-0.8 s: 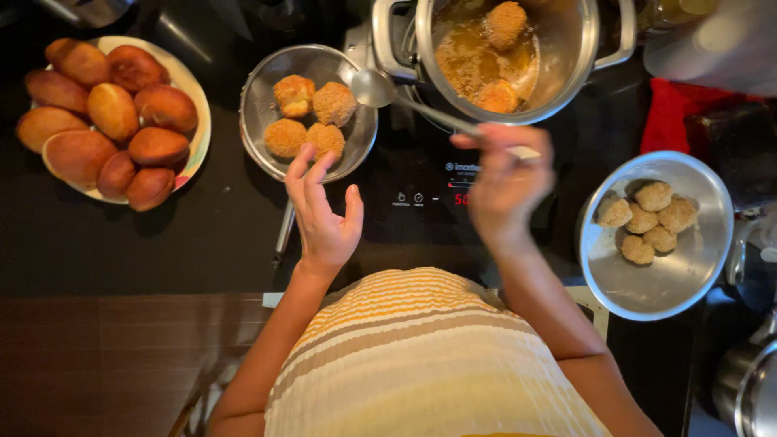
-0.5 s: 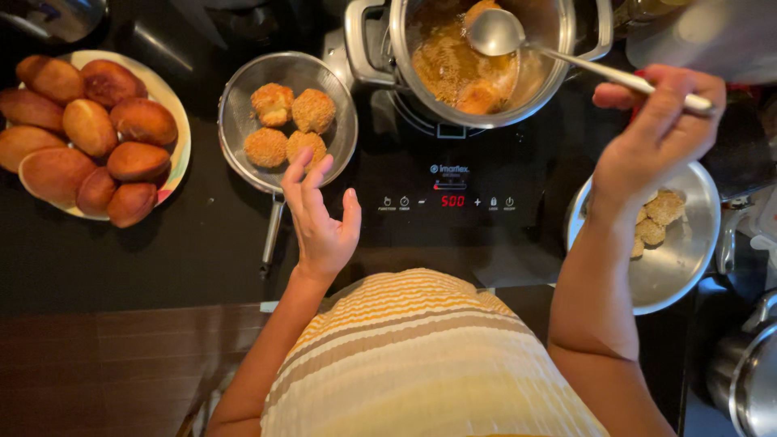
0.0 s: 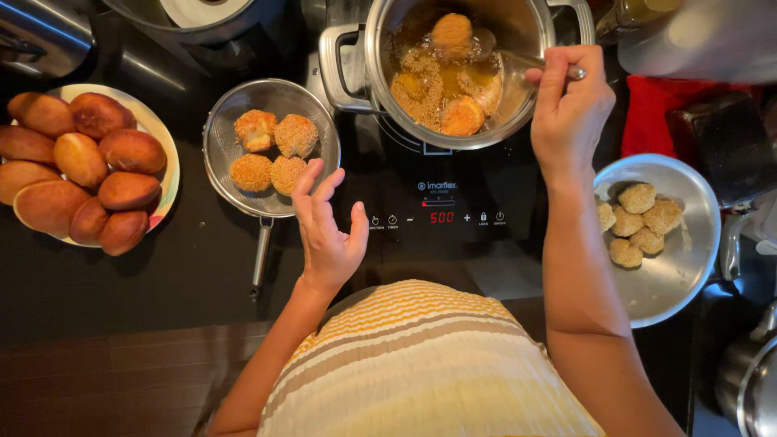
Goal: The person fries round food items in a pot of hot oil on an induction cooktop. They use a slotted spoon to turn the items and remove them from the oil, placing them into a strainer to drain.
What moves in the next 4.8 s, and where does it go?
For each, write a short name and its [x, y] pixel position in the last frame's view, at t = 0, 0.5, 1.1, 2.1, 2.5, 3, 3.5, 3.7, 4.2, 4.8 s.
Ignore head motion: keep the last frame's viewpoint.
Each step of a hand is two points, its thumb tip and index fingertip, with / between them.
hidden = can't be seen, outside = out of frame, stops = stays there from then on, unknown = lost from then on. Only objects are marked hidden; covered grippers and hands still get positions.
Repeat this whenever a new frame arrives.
long metal spoon: [524, 61] [460, 74] [483, 120] [411, 119] [309, 131] [289, 137] [560, 64] [536, 77] [508, 103] [504, 102]
golden fried sesame ball: [452, 35] [405, 72] [416, 92] [308, 105] [234, 122] [205, 140] stops
golden fried sesame ball: [461, 117] [461, 117] [461, 117] [461, 117] [461, 117] [461, 117] [461, 117] [461, 117] [424, 124] [414, 109]
left hand: [358, 203]/[338, 172] [359, 202]/[339, 170] [359, 202]/[339, 171] [305, 226]/[271, 201] [276, 241]/[239, 219] [267, 237]/[230, 214] [326, 219]/[300, 191] [364, 214]/[344, 184] [377, 205]/[361, 173] [373, 201]/[358, 169]
right hand: [557, 53]/[554, 62] [500, 65]/[494, 70] [540, 138]/[528, 139] [479, 111]/[470, 108] [352, 115]/[344, 121] [322, 140]/[329, 136] [671, 72]/[640, 74] [590, 81]/[581, 86] [563, 86]/[549, 92] [571, 82]/[551, 90]

